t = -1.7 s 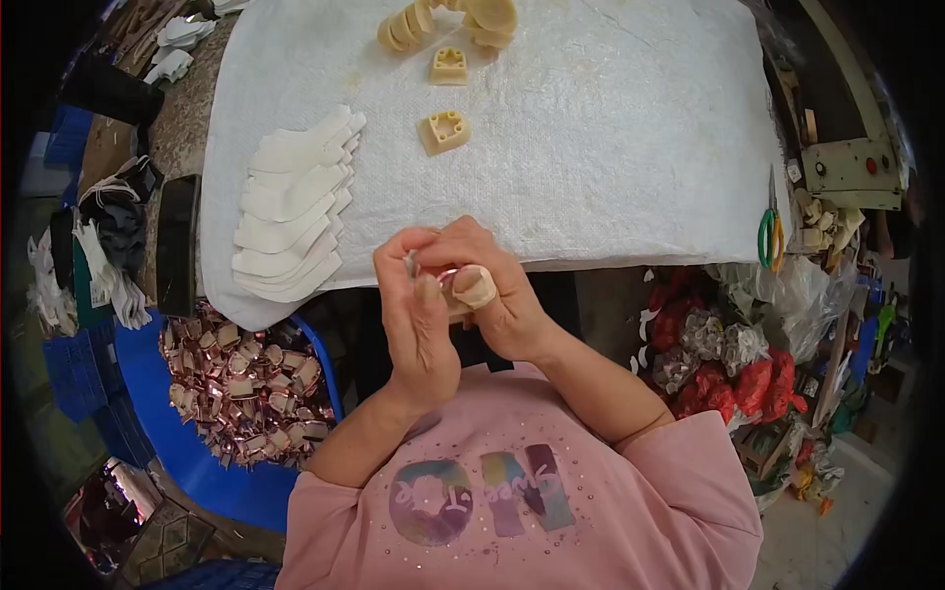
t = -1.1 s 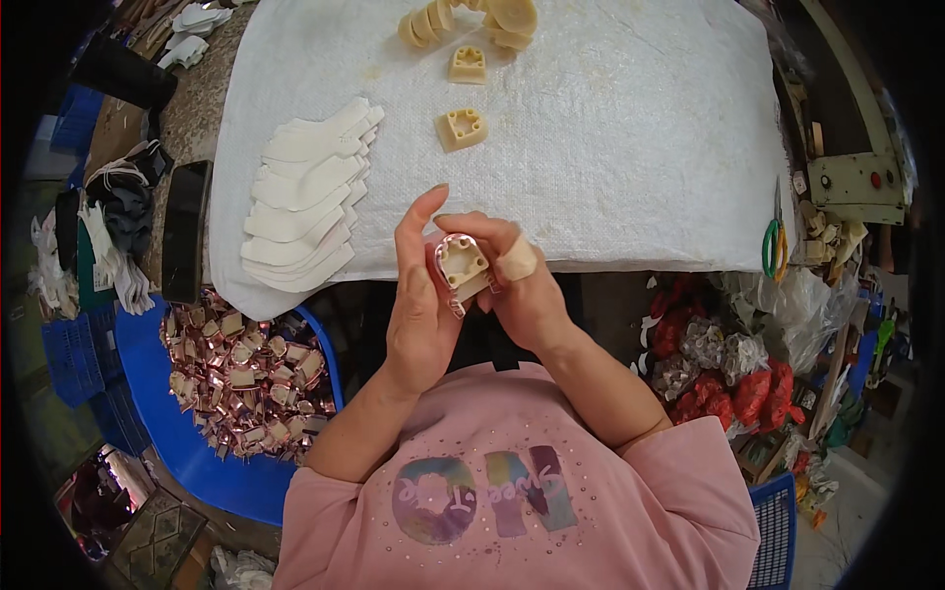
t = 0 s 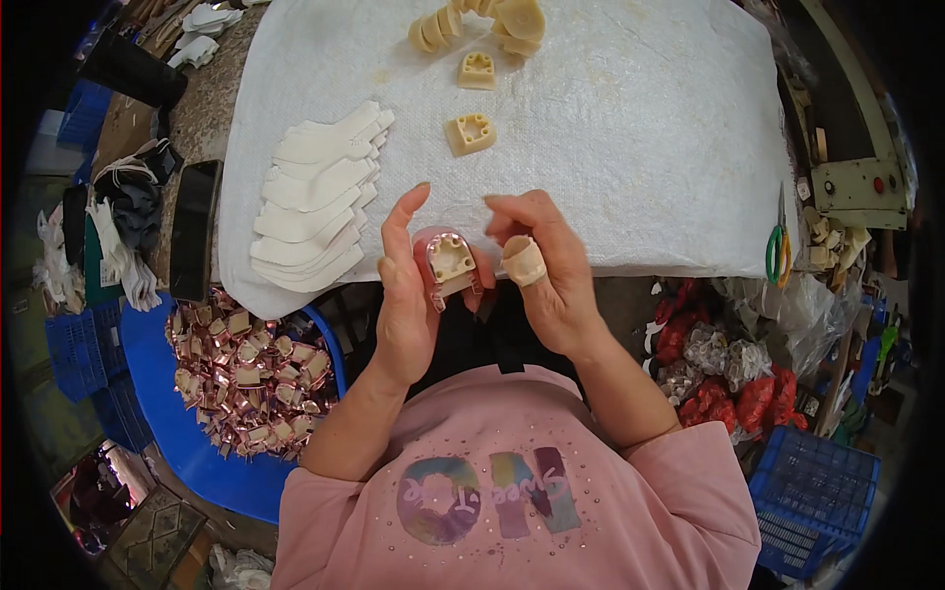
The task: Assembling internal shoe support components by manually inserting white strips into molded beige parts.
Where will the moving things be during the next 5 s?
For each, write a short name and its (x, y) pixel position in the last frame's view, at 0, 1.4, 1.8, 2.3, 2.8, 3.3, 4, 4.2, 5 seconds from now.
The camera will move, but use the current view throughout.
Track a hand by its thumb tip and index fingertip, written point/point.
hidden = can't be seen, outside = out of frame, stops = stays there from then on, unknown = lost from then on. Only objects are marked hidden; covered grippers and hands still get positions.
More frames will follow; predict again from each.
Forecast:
heel block wrapped in metallic pink: (449, 264) (472, 268) (462, 265) (230, 337) hidden hidden hidden hidden hidden
curved white strip with metallic pink back: hidden hidden hidden hidden hidden (328, 206) (364, 14) (342, 191) (460, 169)
left hand: (385, 257)/(431, 192) (492, 272)/(451, 249) (479, 261)/(443, 249) (242, 327)/(209, 327) (299, 277)/(284, 256) (348, 246)/(344, 230) (341, 250)/(337, 229) (336, 258)/(314, 229) (289, 236)/(271, 203)
right hand: (493, 248)/(481, 217) (487, 234)/(459, 231) (479, 235)/(459, 226) (410, 222)/(392, 192) (374, 170)/(349, 152) (372, 194)/(338, 193) outside (403, 149)/(411, 119) (514, 145)/(508, 120)

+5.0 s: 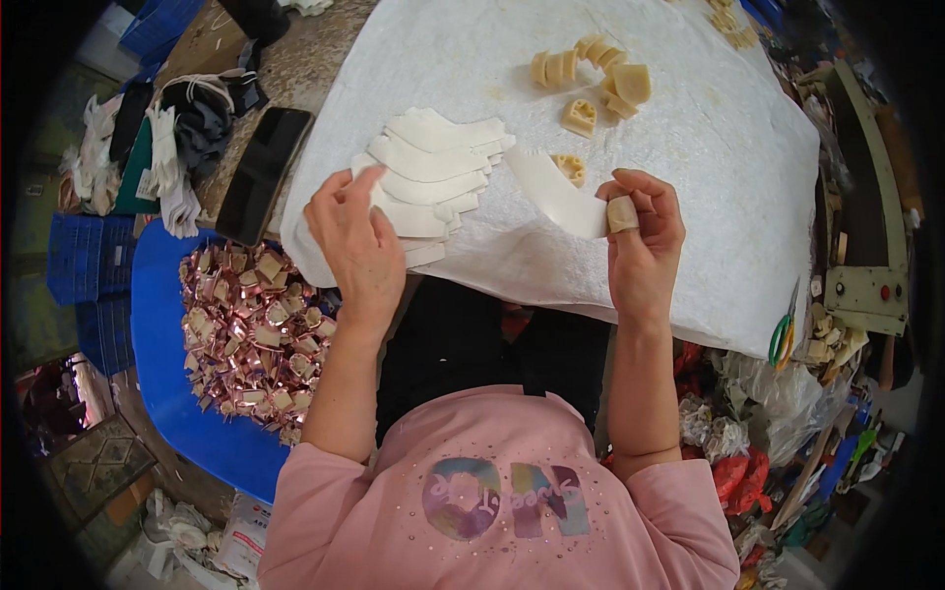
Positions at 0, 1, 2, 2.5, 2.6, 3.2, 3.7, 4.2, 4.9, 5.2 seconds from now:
beige molded heel block: (569, 168) (590, 203) (559, 293) (546, 275) (537, 271) (540, 265) (522, 262) (502, 259) (558, 298) (540, 292)
curved white strip with metallic pink back: (561, 201) (486, 233) (506, 263) (516, 262) (513, 264) (528, 265) (525, 251) (522, 236) (563, 286) (550, 286)
left hand: (373, 208)/(369, 170) (467, 224)/(495, 209) (514, 270)/(547, 258) (495, 262)/(511, 247) (494, 260)/(504, 250) (514, 279)/(525, 259) (554, 293)/(536, 300) (486, 279)/(494, 275) (542, 316)/(549, 320) (519, 298)/(522, 301)
right hand: (613, 196)/(615, 173) (602, 234)/(593, 188) (564, 292)/(583, 275) (555, 288)/(565, 270) (557, 291)/(558, 275) (549, 285)/(549, 270) (544, 318)/(542, 302) (536, 318)/(560, 284) (579, 312)/(563, 285) (577, 293)/(558, 271)

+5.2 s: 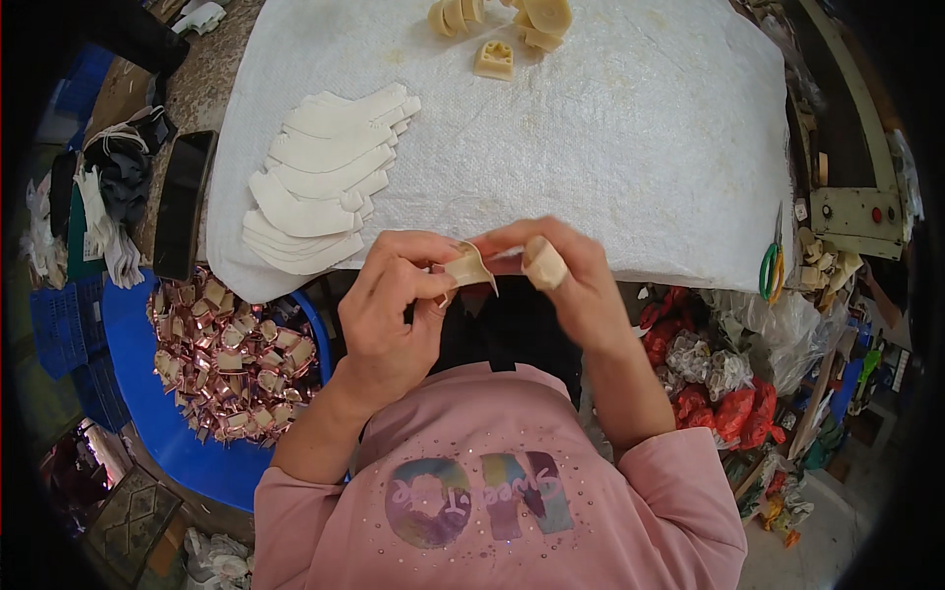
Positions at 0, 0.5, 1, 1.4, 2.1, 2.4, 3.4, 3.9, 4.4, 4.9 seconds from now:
beige molded heel block: (467, 267) (491, 271) (473, 251) (485, 257) (466, 270) (487, 295) (453, 252) (476, 260) (481, 268) (474, 254)
curved white strip with metallic pink back: (478, 258) (503, 277) (483, 273) (501, 256) (455, 247) (473, 279) (435, 249) (466, 286) (483, 295) (491, 273)
left hand: (447, 278)/(444, 282) (478, 279)/(471, 268) (468, 250)/(459, 243) (476, 266)/(465, 252) (461, 272)/(477, 213) (450, 285)/(467, 197) (373, 236)/(434, 174) (481, 282)/(468, 227) (494, 282)/(469, 239) (498, 253)/(458, 237)
right hand: (510, 260)/(488, 238) (484, 231)/(468, 204) (489, 249)/(487, 229) (507, 271)/(500, 236) (471, 304)/(475, 235) (473, 247)/(453, 256) (501, 230)/(489, 183) (500, 222)/(485, 232) (506, 235)/(489, 236) (510, 233)/(473, 206)

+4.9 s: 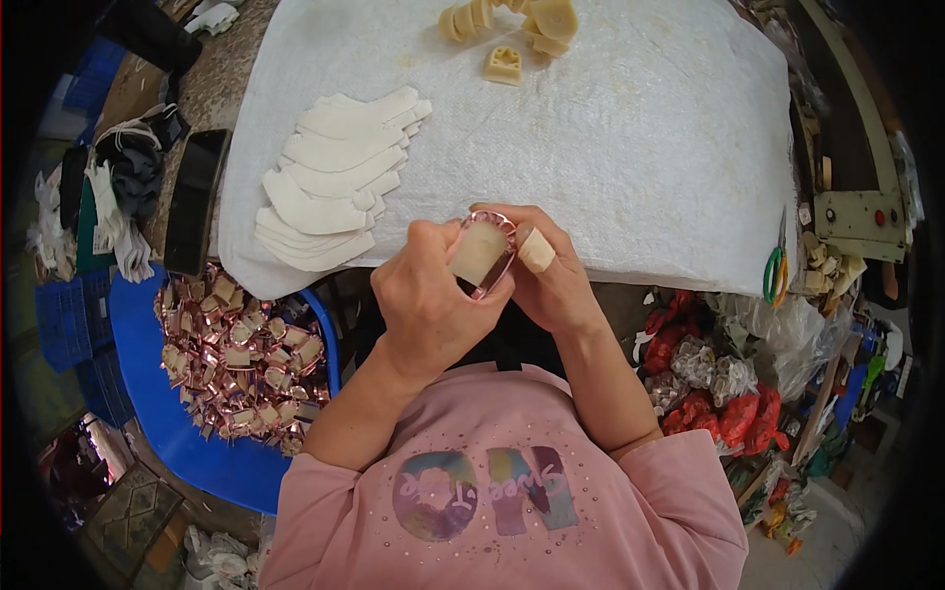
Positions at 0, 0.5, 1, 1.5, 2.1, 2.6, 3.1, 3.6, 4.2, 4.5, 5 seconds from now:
beige molded heel block: (481, 254) (405, 244) (171, 374) hidden hidden hidden hidden hidden hidden hidden hidden
beige molded heel block: (502, 65) (502, 65) (502, 65) (502, 65) (498, 50) (471, 246) (471, 264) (459, 243) (465, 249) (468, 275) (451, 255)
curved white strip with metallic pink back: (498, 273) (417, 221) (166, 359) hidden hidden hidden hidden hidden hidden hidden hidden
curved white strip with metallic pink back: (312, 214) (312, 214) (304, 213) (377, 234) (423, 209) (400, 225) (408, 249) (431, 240) (450, 252) (462, 265) (437, 245)
left hand: (505, 254)/(466, 238) (424, 244)/(383, 230) (175, 363)/(151, 373) (372, 223)/(420, 194) (417, 212)/(447, 188) (403, 230)/(445, 202) (418, 249)/(465, 224) (403, 247)/(419, 230) (437, 265)/(445, 241) (465, 266)/(455, 260) (441, 267)/(442, 263)
right hand: (516, 234)/(480, 208) (454, 228)/(435, 202) (382, 228)/(354, 205) (481, 217)/(452, 196) (523, 76)/(499, 38) (488, 249)/(490, 216) (483, 266)/(490, 245) (490, 263)/(479, 242) (491, 264)/(476, 251) (488, 285)/(473, 272) (480, 277)/(470, 255)

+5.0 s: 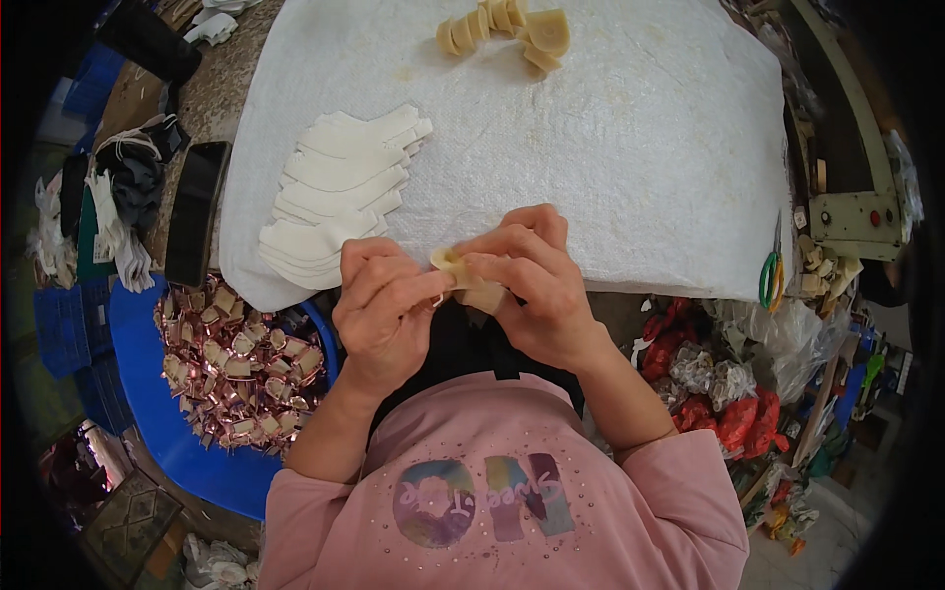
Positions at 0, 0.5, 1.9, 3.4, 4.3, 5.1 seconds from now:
beige molded heel block: (452, 268) (483, 300) (477, 267) (484, 291) (477, 281) (479, 272)
curved white strip with metallic pink back: (439, 260) (497, 271) (487, 280) (469, 268) (464, 270) (468, 296)
left hand: (442, 280)/(443, 276) (466, 310)/(470, 310) (469, 267)/(461, 256) (463, 285)/(472, 230) (474, 278)/(458, 216) (486, 287)/(471, 236)
right hand: (480, 290)/(471, 269) (536, 271)/(509, 261) (501, 265)/(483, 237) (486, 285)/(481, 249) (494, 279)/(462, 245) (503, 231)/(488, 243)

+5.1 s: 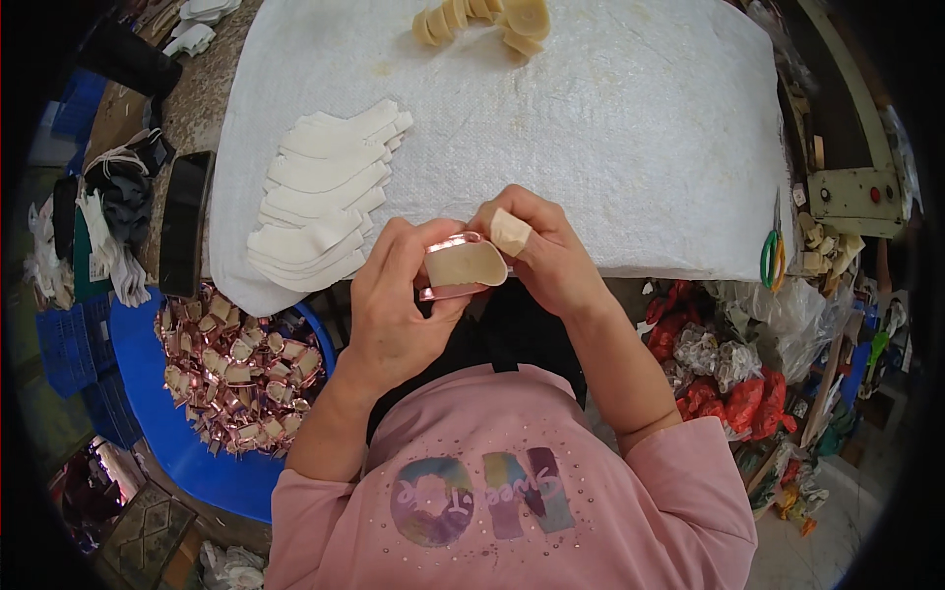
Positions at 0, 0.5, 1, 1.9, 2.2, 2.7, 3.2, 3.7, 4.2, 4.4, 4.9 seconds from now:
beige molded heel block: (464, 265) (468, 275) (456, 263) (179, 360) (156, 405) hidden hidden hidden hidden hidden hidden
curved white strip with metallic pink back: (456, 291) (472, 300) (475, 278) (179, 342) hidden hidden hidden hidden hidden hidden hidden
curved white strip with metallic pink back: (303, 245) (303, 245) (303, 245) (303, 245) (300, 248) (319, 151) (346, 232) (383, 232) (386, 232) (384, 229) (404, 228)
bunch of beige heel blocks: (524, 25) (524, 25) (524, 25) (524, 25) (524, 25) (524, 25) (524, 25) (483, 51) (474, 126) (483, 117) (483, 117)
beige molded heel block: hidden hidden hidden hidden hidden hidden hidden hidden (491, 164) (502, 181) (543, 180)
left hand: (474, 280)/(455, 229) (488, 281)/(458, 242) (485, 255)/(443, 245) (194, 353)/(165, 354) (196, 340)/(171, 329) (337, 268)/(328, 244) (341, 236)/(384, 210) (377, 231)/(416, 215) (377, 230)/(420, 216) (376, 229)/(420, 215) (393, 229)/(422, 209)
right hand: (488, 222)/(474, 234) (491, 242)/(476, 239) (491, 234)/(457, 231) (399, 231)/(375, 198) (368, 240)/(340, 222) (379, 173)/(365, 158) (449, 214)/(423, 190) (516, 79)/(491, 61) (528, 165)/(502, 138) (533, 182)/(507, 157) (562, 193)/(550, 160)

